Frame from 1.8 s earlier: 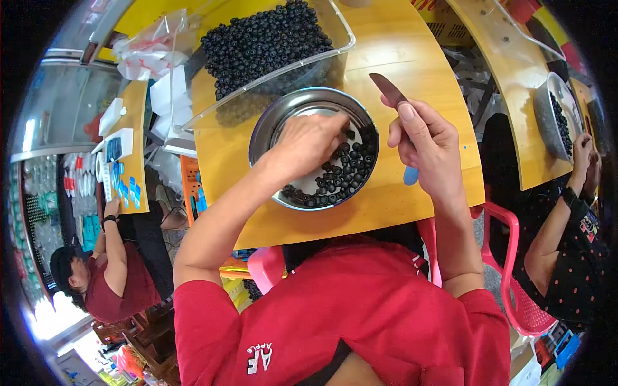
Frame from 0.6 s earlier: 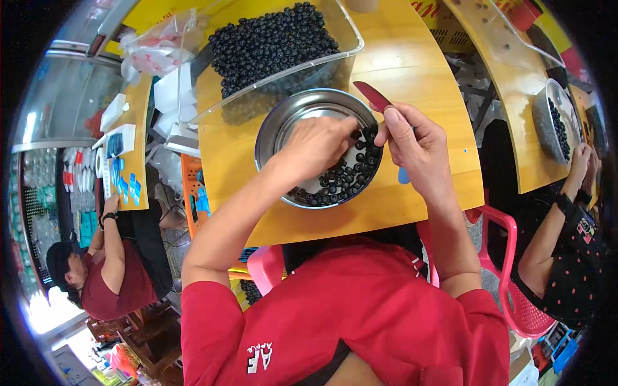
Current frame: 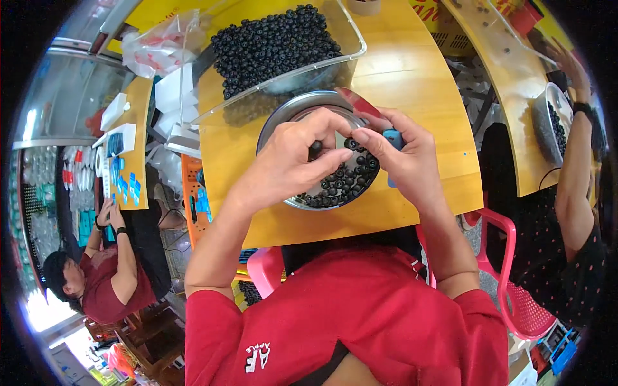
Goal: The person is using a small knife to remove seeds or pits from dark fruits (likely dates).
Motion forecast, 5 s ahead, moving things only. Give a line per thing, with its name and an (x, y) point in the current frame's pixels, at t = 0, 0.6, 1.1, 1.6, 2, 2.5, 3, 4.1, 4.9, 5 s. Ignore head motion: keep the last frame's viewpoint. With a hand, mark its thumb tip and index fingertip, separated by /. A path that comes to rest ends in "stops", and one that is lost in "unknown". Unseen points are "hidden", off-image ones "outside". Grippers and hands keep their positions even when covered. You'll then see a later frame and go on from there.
small knife with blue handle: (384, 128) (370, 133) (367, 131) (362, 131) (357, 135) (404, 125) (399, 128) (360, 134) stops
handful of dark round fruits: (315, 149) (306, 154) (299, 155) (314, 147) (325, 142) (335, 137) (331, 141) (293, 153) stops
small dark round fruit: (351, 143) (335, 137) (335, 137) (328, 134) (328, 139) hidden hidden hidden hidden hidden
small dark round fruit: hidden hidden hidden hidden hidden hidden (359, 139) (331, 134) (327, 142) (326, 146)
left hand: (344, 156)/(345, 136) (338, 143)/(339, 122) (330, 142)/(336, 126) (319, 138)/(333, 126) (314, 141)/(327, 133) (355, 137)/(355, 135) (354, 149)/(354, 133) (330, 144)/(326, 128) (329, 152)/(328, 135) (328, 155)/(327, 138)
right hand: (358, 132)/(360, 108) (350, 126)/(343, 119) (345, 127)/(335, 123) (350, 128)/(339, 112) (353, 131)/(334, 121) (406, 112)/(386, 105) (379, 122)/(373, 110) (345, 131)/(335, 122) (337, 133)/(330, 121) (337, 136)/(328, 125)

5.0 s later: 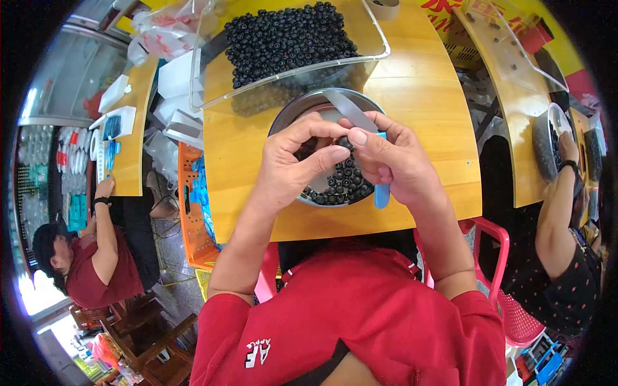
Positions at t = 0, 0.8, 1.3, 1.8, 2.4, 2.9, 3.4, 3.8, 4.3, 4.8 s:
small knife with blue handle: (378, 133) (420, 122) (420, 129) (393, 130) (391, 131) (385, 133) (382, 139) (379, 135) (402, 127) (405, 130)
handful of dark round fruits: (306, 149) (284, 141) (306, 140) (327, 139) (321, 140) (319, 146) (314, 138) (311, 142) (301, 144) hidden
small dark round fruit: hidden hidden hidden (357, 129) (359, 134) (351, 141) (346, 133) (346, 141) hidden hidden
left hand: (346, 152)/(346, 135) (287, 107)/(302, 125) (356, 154)/(354, 144) (357, 140)/(359, 122) (355, 144)/(358, 125) (353, 153)/(356, 137) (346, 142)/(348, 134) (340, 147)/(348, 138) (313, 113)/(326, 127) (342, 152)/(345, 141)
right hand: (358, 134)/(347, 122) (406, 111)/(390, 105) (407, 122)/(391, 118) (369, 129)/(366, 116) (368, 126)/(359, 116) (361, 132)/(353, 120) (370, 133)/(350, 112) (366, 137)/(346, 117) (389, 122)/(371, 115) (393, 126)/(376, 118)

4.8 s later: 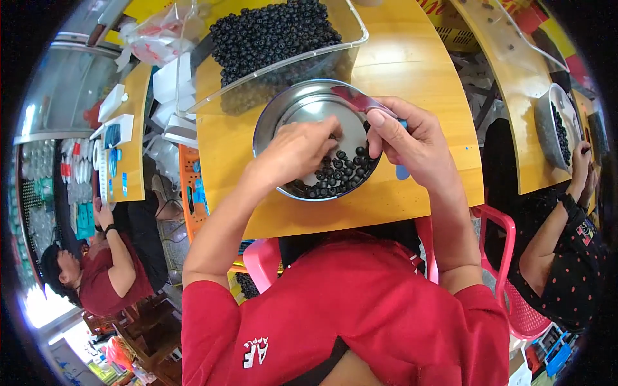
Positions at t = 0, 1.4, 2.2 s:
small knife with blue handle: (390, 117) (366, 119) (361, 119)
left hand: (332, 144)/(334, 133) (330, 135)/(328, 110) (318, 127)/(329, 110)
right hand: (376, 114)/(359, 107) (342, 123)/(337, 110) (351, 118)/(334, 95)

